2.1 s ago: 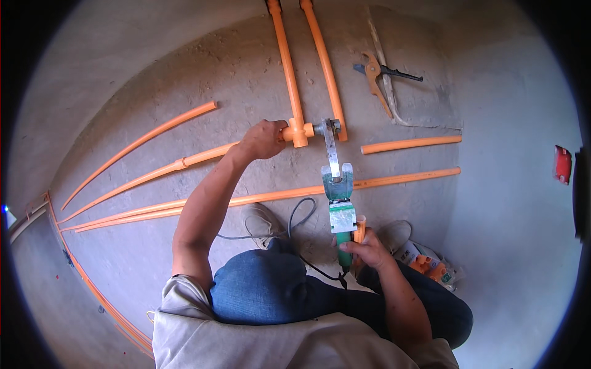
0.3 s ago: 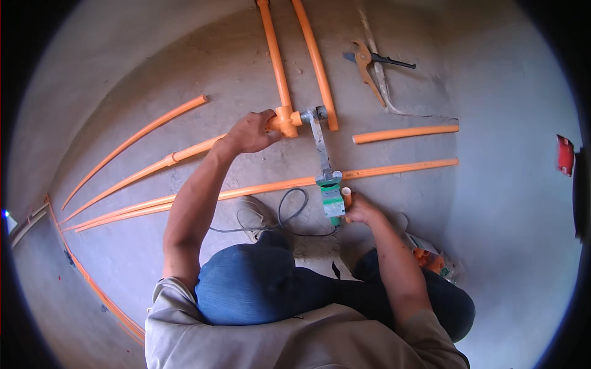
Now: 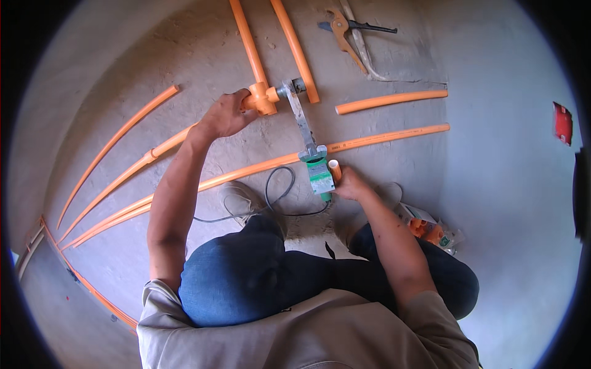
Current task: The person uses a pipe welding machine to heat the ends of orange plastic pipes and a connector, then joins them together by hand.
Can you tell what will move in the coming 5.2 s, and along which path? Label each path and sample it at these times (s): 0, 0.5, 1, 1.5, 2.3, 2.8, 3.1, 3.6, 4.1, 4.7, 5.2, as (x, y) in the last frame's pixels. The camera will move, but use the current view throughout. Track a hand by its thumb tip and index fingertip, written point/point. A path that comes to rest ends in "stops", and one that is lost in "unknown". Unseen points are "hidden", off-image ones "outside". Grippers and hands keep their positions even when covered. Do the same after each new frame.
short orange pipe piece: (336, 173) (343, 177) (345, 184) (345, 180) (342, 186) (355, 180) (365, 116) (352, 95) (350, 84) stops
left hand: (254, 110)/(248, 97) (256, 113)/(251, 101) (258, 120)/(251, 104) (261, 122)/(256, 103) (259, 124)/(253, 106) (259, 123)/(252, 104) (259, 122)/(252, 103) (259, 121)/(253, 102) (270, 111)/(255, 111) (277, 110)/(252, 117) (277, 111)/(252, 116)
right hand: (324, 190)/(329, 178) (327, 188)/(331, 181) (330, 192)/(330, 184) (331, 194)/(331, 184) (333, 189)/(332, 181) (341, 183)/(340, 177) (361, 117)/(365, 115) (345, 101)/(347, 92) (348, 89)/(344, 81) stops

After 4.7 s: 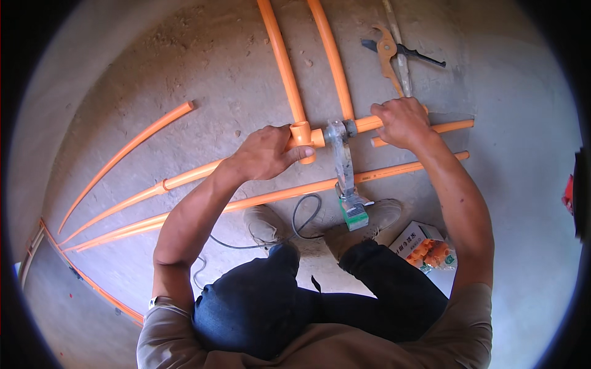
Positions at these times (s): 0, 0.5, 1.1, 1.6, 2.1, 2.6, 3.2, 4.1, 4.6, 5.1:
short orange pipe piece: (388, 118) (389, 119) (388, 123) (391, 133) (390, 134) (390, 136) (390, 136) (388, 141) stops
left hand: (314, 150)/(281, 147) (315, 151)/(281, 147) (314, 153)/(282, 147) (316, 157)/(286, 147) (317, 161)/(284, 151) (317, 162)/(284, 152) (318, 165)/(285, 152) stops
right hand: (380, 127)/(379, 114) (383, 125)/(381, 115) (382, 132)/(379, 121) (386, 140)/(386, 129) (388, 138)/(383, 129) (386, 142)/(382, 133) (387, 142)/(381, 134) (380, 153)/(375, 140) (377, 151)/(375, 143) (374, 152)/(377, 146)

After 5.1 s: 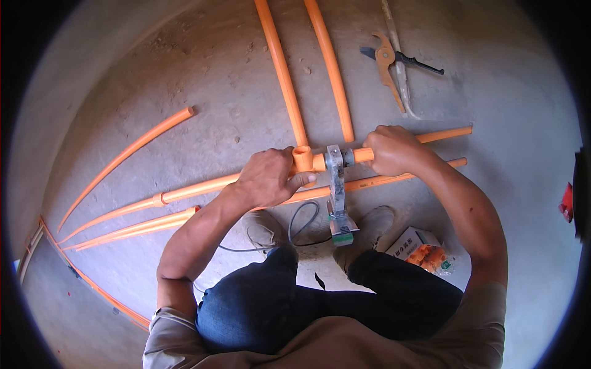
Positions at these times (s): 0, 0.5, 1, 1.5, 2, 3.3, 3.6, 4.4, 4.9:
left hand: (317, 178)/(287, 162) (314, 181)/(291, 157) (314, 179)/(282, 166) (314, 178)/(281, 171) (315, 178)/(282, 168) (290, 181)/(288, 156) (292, 177)/(288, 160) (294, 175)/(281, 163) (291, 170)/(287, 156)
right hand: (372, 162)/(375, 156) (374, 159)/(374, 151) (380, 156)/(381, 145) (378, 158)/(380, 147) (379, 156)/(380, 147) (380, 153)/(383, 144) (376, 151)/(379, 142) (371, 156)/(370, 143) (373, 156)/(376, 150)

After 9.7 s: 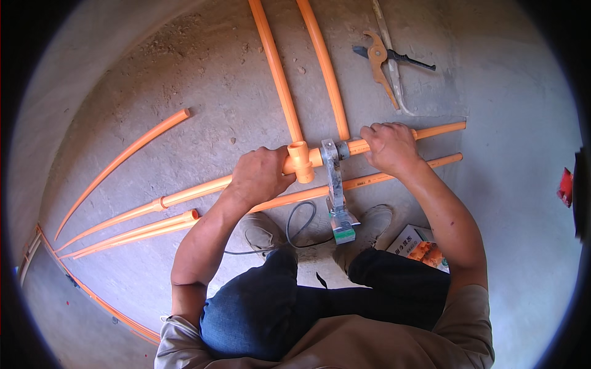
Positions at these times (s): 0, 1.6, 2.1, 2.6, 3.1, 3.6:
green and silver pipe welding machine: (336, 193) (337, 193) (339, 197) (339, 197) (339, 197) (319, 182)
short orange pipe piece: (380, 142) (379, 142) (392, 137) (327, 159) (248, 162) (248, 150)
left hand: (292, 172)/(284, 155) (291, 172)/(284, 156) (292, 172)/(284, 156) (276, 201)/(277, 162) (279, 189)/(278, 176) (282, 174)/(276, 170)
right hand: (369, 148)/(370, 136) (368, 150)/(371, 141) (385, 148)/(390, 140) (295, 173)/(308, 172) (277, 178)/(299, 165) (325, 222)/(333, 211)

